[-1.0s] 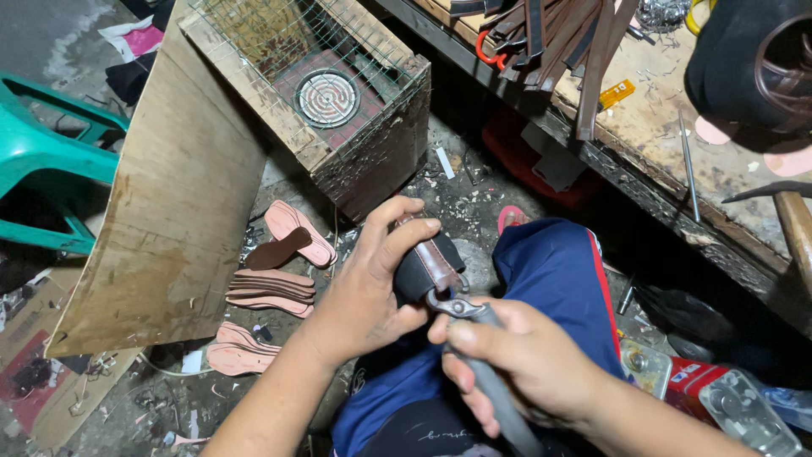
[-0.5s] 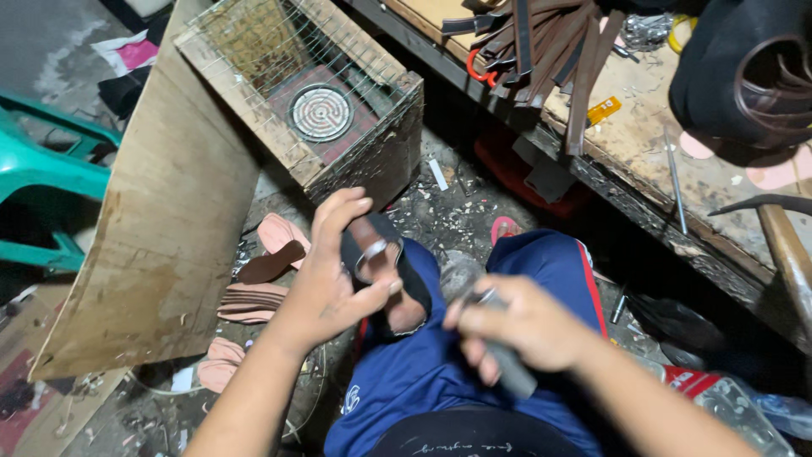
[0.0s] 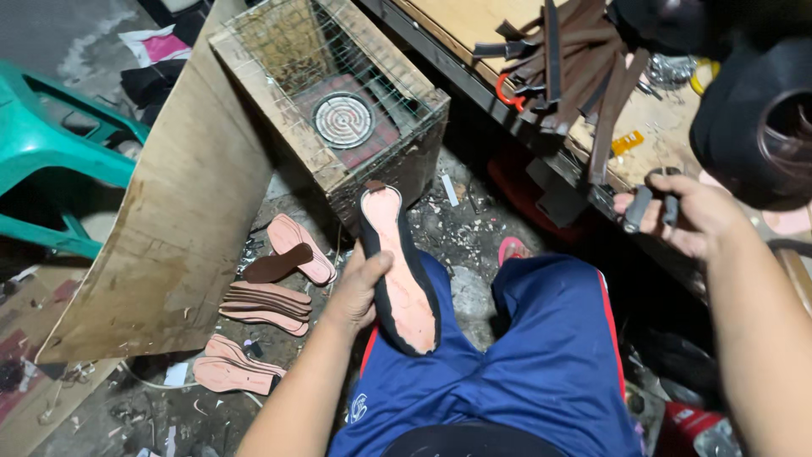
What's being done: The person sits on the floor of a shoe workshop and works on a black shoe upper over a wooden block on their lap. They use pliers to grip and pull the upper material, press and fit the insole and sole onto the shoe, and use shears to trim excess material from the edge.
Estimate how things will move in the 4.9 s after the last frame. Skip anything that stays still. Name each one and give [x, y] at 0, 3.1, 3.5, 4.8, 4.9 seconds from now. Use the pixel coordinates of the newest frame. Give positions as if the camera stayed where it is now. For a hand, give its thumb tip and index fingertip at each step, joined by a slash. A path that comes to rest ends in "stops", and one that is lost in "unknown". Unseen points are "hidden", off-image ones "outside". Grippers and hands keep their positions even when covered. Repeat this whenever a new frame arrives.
black shoe with brown heel strip: [398, 270] [319, 121] [315, 126] [413, 288] [438, 306]
metal pliers with gray handles: [655, 203] hidden hidden [495, 350] [495, 370]
left hand: [385, 250]/[393, 223] [311, 112]/[288, 105] [315, 127]/[280, 119] [409, 245]/[420, 255] [432, 260]/[437, 271]

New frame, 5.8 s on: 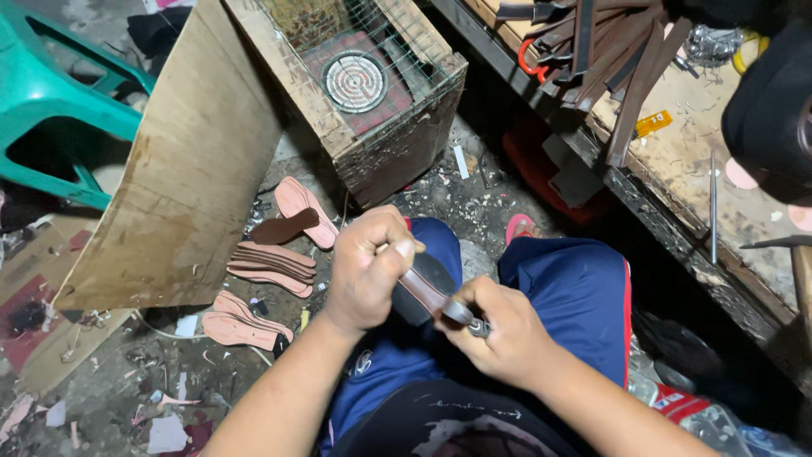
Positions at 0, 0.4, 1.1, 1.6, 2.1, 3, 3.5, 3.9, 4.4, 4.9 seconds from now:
black shoe with brown heel strip: [421, 287] [422, 288] [417, 256] [417, 266] [427, 288] [480, 270] [449, 235] [445, 238] [435, 260] [458, 268]
metal pliers with gray handles: [468, 320] [462, 346] [453, 284] [451, 323] [473, 340] [519, 305] [494, 229] [485, 251] [493, 322] [491, 316]
left hand: [407, 249]/[400, 262] [413, 242]/[405, 258] [388, 216]/[389, 234] [398, 218]/[394, 239] [406, 242]/[398, 258] [467, 209]/[453, 233] [435, 161]/[423, 185] [435, 161]/[426, 187] [423, 208]/[419, 225] [448, 212]/[442, 231]
right hand: [444, 331]/[459, 309] [465, 350]/[431, 330] [430, 287]/[434, 275] [458, 322]/[424, 306] [447, 333]/[444, 326] [508, 319]/[526, 293] [503, 255]/[512, 211] [491, 278]/[496, 236] [475, 337]/[471, 296] [489, 330]/[506, 306]

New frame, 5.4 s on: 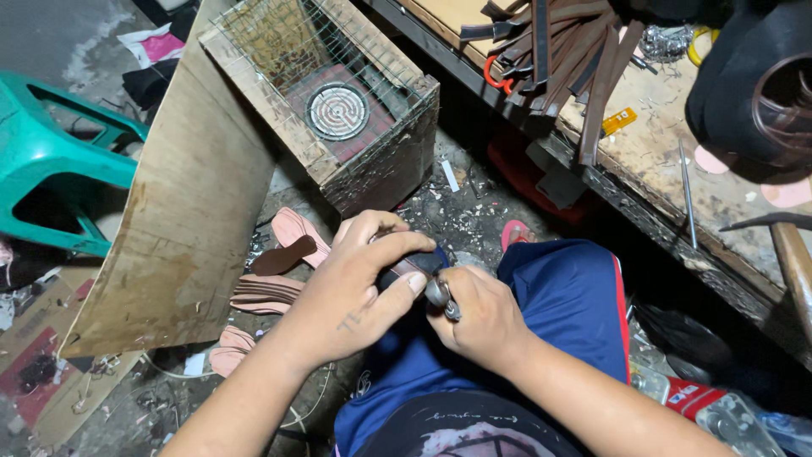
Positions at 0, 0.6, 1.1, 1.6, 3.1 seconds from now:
black shoe with brown heel strip: [409, 270] [425, 266] [424, 272] [447, 281] [424, 283]
metal pliers with gray handles: [445, 302] [457, 312] [457, 337] [487, 319] [461, 314]
left hand: [418, 284]/[426, 239] [427, 287]/[426, 238] [422, 294]/[416, 233] [443, 310]/[439, 249] [432, 305]/[434, 264]
right hand: [435, 302]/[442, 282] [450, 328]/[461, 316] [449, 345]/[423, 342] [482, 340]/[480, 328] [449, 326]/[452, 316]

